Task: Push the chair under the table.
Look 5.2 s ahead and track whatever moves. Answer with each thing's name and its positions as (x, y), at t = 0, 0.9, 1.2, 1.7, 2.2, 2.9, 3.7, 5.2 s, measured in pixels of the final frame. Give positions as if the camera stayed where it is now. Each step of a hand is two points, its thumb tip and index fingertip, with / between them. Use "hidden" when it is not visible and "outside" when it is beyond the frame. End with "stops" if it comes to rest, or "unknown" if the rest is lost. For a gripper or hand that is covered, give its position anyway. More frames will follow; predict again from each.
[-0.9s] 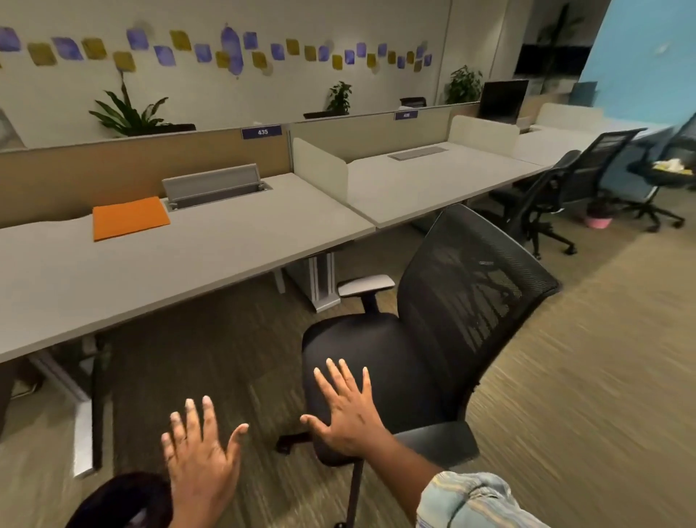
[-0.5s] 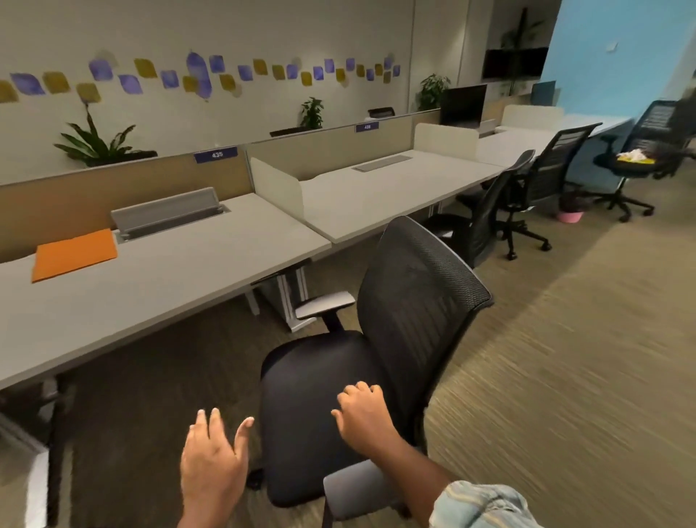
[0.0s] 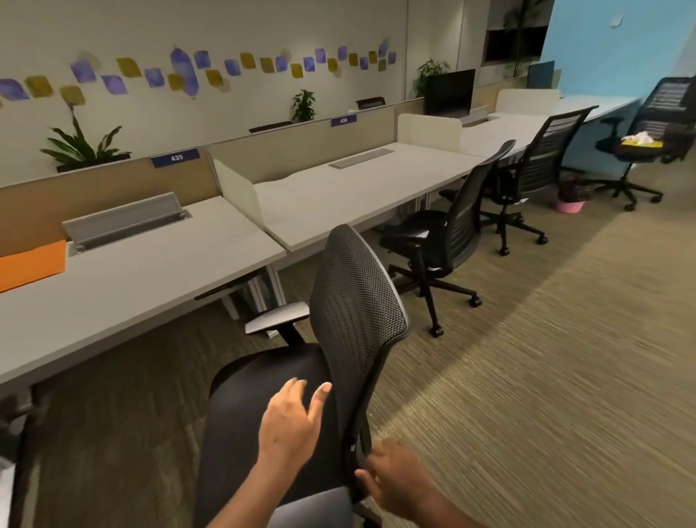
black mesh-back office chair: (321, 376) (317, 363) (314, 364) (312, 374) (289, 404) (240, 439) (179, 473) (106, 435)
left hand: (325, 387)/(304, 382) (409, 318)/(366, 296) (408, 316)/(366, 295) (401, 326)/(363, 301) (358, 361)/(326, 326) (262, 388)/(233, 407) (63, 483)/(70, 451) outside
right hand: (360, 483)/(380, 483) (384, 280)/(359, 248) (377, 280)/(351, 263) (372, 289)/(347, 272) (344, 313)/(317, 306) (270, 358)/(250, 351) (183, 389)/(184, 367) (3, 386)/(60, 356)

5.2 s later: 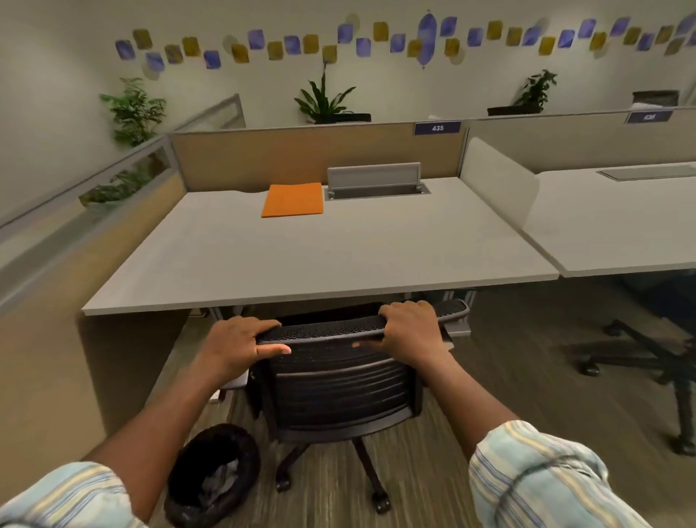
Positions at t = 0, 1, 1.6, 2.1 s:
black mesh-back office chair: (339, 386) (328, 316) (305, 312) (304, 311)
left hand: (286, 347)/(280, 318) (273, 279)/(272, 266) (269, 275)/(270, 263) (266, 264)/(270, 259)
right hand: (353, 341)/(387, 327) (332, 286)/(360, 278) (329, 279)/(354, 274) (329, 279)/(353, 273)

